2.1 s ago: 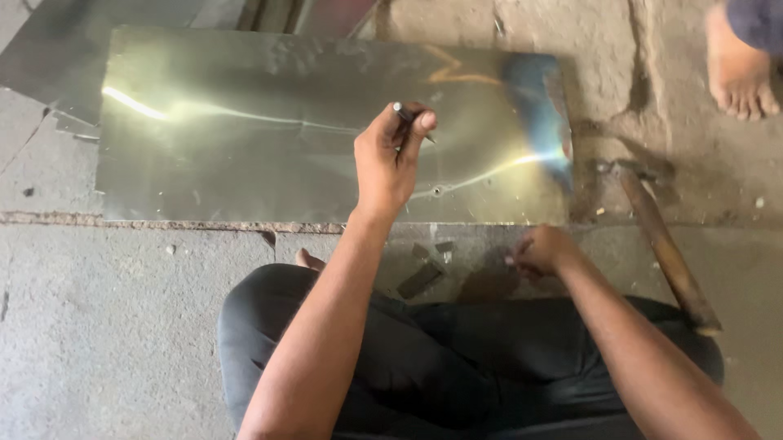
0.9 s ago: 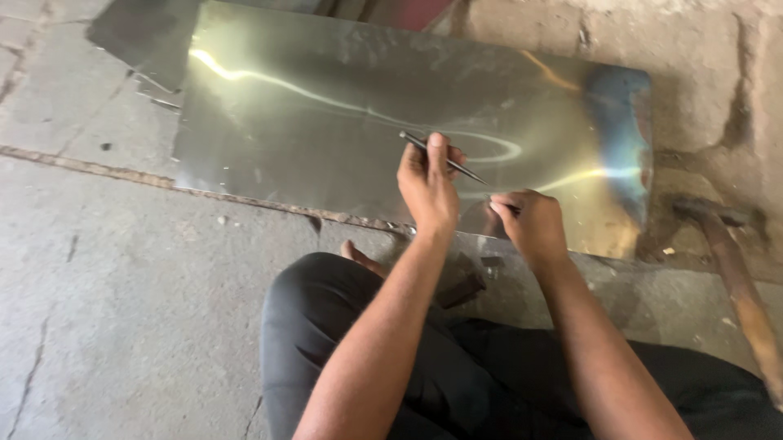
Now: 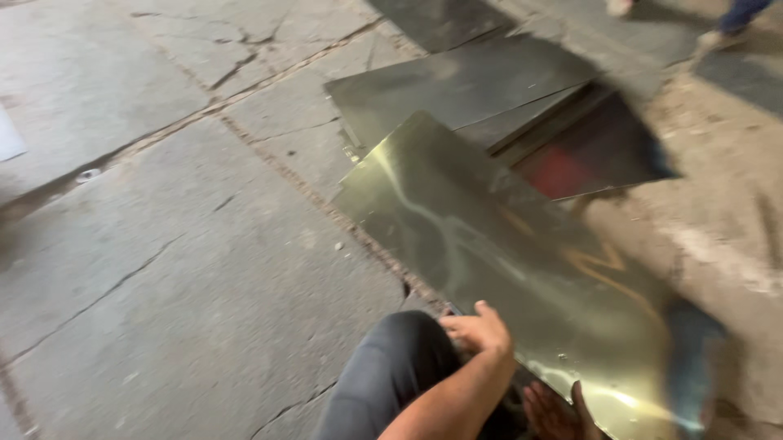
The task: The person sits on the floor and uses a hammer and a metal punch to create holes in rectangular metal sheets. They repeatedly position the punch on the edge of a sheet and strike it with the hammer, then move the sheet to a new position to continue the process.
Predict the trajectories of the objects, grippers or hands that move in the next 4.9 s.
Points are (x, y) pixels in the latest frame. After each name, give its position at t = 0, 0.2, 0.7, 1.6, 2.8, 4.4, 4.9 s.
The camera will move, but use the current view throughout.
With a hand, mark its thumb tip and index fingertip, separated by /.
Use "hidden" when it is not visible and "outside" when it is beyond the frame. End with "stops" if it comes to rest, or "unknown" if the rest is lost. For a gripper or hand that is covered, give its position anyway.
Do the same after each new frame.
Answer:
long shiny metal sheet with blue-tinted end: (520, 287) (529, 288) (595, 212) (514, 122) stops
slim pointed metal punch: (484, 313) (469, 317) (487, 235) hidden hidden hidden hidden
ball-peen hammer with wooden handle: hidden hidden hidden outside hidden hidden (646, 385)
left hand: (482, 304)/(454, 319) (493, 303)/(466, 319) (532, 222)/(516, 218) (546, 311)/(533, 291) unknown
right hand: (581, 382)/(552, 387) (611, 390)/(577, 391) (736, 299)/(729, 298) outside unknown

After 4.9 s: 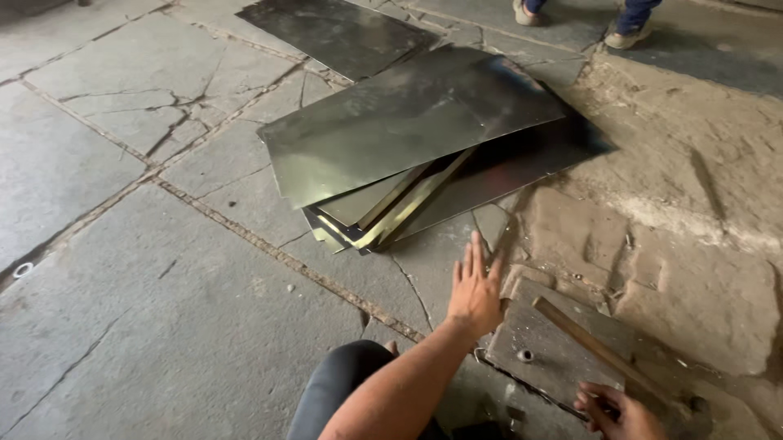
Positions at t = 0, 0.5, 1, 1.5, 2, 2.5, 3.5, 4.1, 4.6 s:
ball-peen hammer with wooden handle: (612, 361) (612, 361) (612, 361) (681, 390) (635, 344) (635, 343) (632, 389) (609, 359) (633, 361)
left hand: (506, 302)/(498, 247) (531, 305)/(512, 248) (525, 320)/(496, 253) (527, 313)/(514, 285) (542, 313)/(527, 287) (531, 316)/(522, 294) (523, 301)/(517, 287) (546, 320)/(530, 308) (543, 319)/(531, 303)
right hand: (583, 397)/(585, 393) (585, 384)/(635, 344) (632, 345)/(647, 354) (657, 368)/(736, 371) (633, 419)/outside (623, 389)/(628, 420) (640, 395)/(615, 435) (616, 386)/(597, 426) (619, 400)/(630, 413)

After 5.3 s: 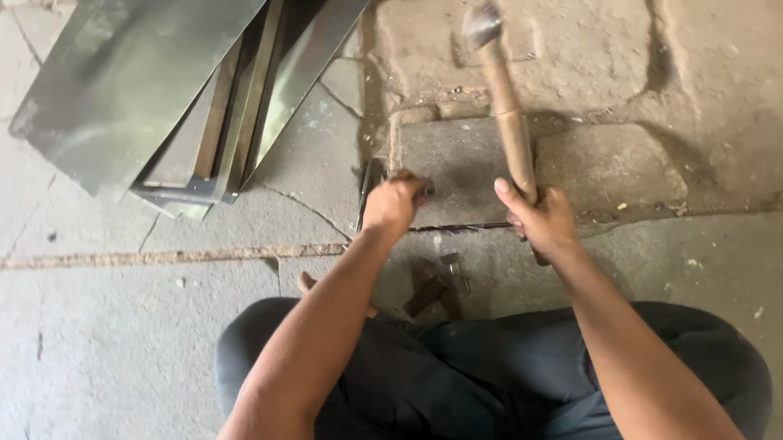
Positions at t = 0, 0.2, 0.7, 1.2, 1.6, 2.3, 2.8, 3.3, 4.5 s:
ball-peen hammer with wooden handle: (511, 128) (513, 153) (466, 193) (485, 187) (475, 191) (538, 162) (495, 202) (634, 152) (554, 166)
short hollow metal tube: (427, 191) (417, 167) (418, 166) (416, 165) (414, 163) (435, 171) (436, 170) (509, 139) (421, 146)
left hand: (429, 200)/(429, 179) (421, 180)/(411, 160) (422, 178)/(409, 163) (422, 176)/(410, 158) (419, 174)/(408, 158) (440, 182)/(432, 163) (438, 181)/(428, 164) (515, 149)/(503, 129) (430, 151)/(414, 137)
right hand: (499, 187)/(513, 211) (501, 192)/(506, 206) (476, 210)/(492, 242) (492, 201)/(501, 235) (485, 214)/(499, 242) (536, 196)/(539, 223) (499, 220)/(520, 252) (637, 184)/(630, 222) (559, 171)/(556, 216)

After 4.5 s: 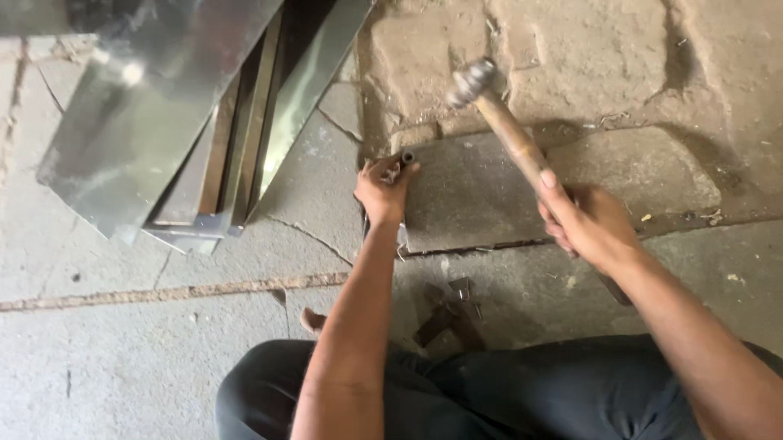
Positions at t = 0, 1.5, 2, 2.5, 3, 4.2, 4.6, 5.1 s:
ball-peen hammer with wooden handle: (538, 175) (521, 236) (491, 258) (488, 250) (604, 210) (583, 202) (494, 269) (494, 269)
short hollow metal tube: (406, 159) (408, 232) (411, 225) (414, 228) hidden hidden hidden hidden
dark metal sheet with blue notched corner: hidden (179, 88) (179, 88) (179, 88) (179, 88) (175, 90) (190, 87) (231, 31)
left hand: (414, 164)/(396, 151) (417, 242)/(402, 224) (418, 238)/(402, 219) (422, 241)/(407, 223) (395, 287)/(396, 262) (215, 205)/(234, 208) (215, 188)/(232, 191) (264, 170)/(264, 174)
right hand: (543, 181)/(547, 227) (525, 217)/(540, 252) (511, 249)/(546, 261) (516, 244)/(551, 251) (598, 210)/(637, 215) (567, 197)/(627, 153) (328, 109)/(316, 150) (285, 103)/(287, 85)

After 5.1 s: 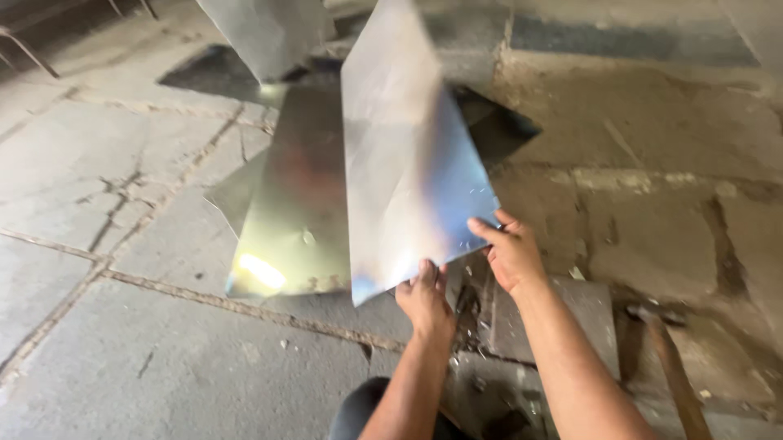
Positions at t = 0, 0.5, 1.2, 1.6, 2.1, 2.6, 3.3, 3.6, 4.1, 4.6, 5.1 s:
ball-peen hammer with wooden handle: (675, 373) (675, 373) (764, 404) (707, 370) (648, 376) (636, 383) (741, 420) outside stops
short hollow metal tube: hidden hidden hidden hidden hidden hidden hidden hidden (560, 354) (537, 349) hidden
dark metal sheet with blue notched corner: (404, 159) (506, 200) (506, 203) (498, 208) (502, 214) (504, 217) (502, 217) (516, 214) (523, 218) (519, 229) (526, 237)
left hand: (424, 262)/(419, 264) (488, 294)/(484, 294) (516, 318)/(493, 322) (510, 325)/(489, 317) (517, 326)/(496, 318) (517, 323)/(496, 317) (527, 318)/(503, 323) (523, 310)/(515, 307) (537, 313)/(523, 310) (530, 329)/(518, 327) (532, 333)/(520, 335)
right hand: (477, 225)/(479, 214) (553, 307)/(542, 305) (665, 372)/(677, 388) (643, 364)/(649, 392) (612, 367)/(629, 400) (605, 380)/(628, 414) (695, 400)/(720, 403) (514, 420)/(517, 397) (548, 352)/(556, 343) (575, 345)/(566, 342) (569, 338)/(567, 338)

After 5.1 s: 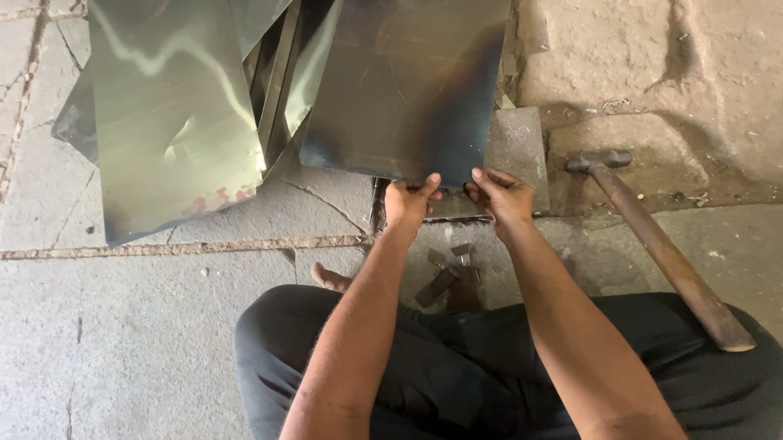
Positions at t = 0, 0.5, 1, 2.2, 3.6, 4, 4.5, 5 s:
slim pointed metal punch: (374, 208) (374, 208) (361, 202) (386, 152) (422, 170) (430, 170) (373, 152) (329, 170)
ball-peen hammer with wooden handle: (663, 248) (663, 248) (663, 248) (633, 249) (519, 223) (518, 227) (574, 247) (526, 261)
dark metal sheet with blue notched corner: (414, 67) (408, 60) (404, 59) (404, 59) (404, 59) (404, 59) (401, 63) (383, 49)
left hand: (437, 178)/(429, 182) (419, 172)/(411, 195) (359, 204)/(339, 209) (440, 164)/(430, 154) (457, 179)/(452, 173) (453, 180)/(449, 169) (405, 147)/(411, 161) (388, 162)/(381, 171)
right hand: (476, 171)/(481, 172) (473, 176)/(475, 176) (493, 175)/(489, 176) (549, 195)/(558, 192) (529, 227)/(529, 254) (522, 225)/(524, 256) (567, 205)/(556, 240) (520, 230)/(525, 261)

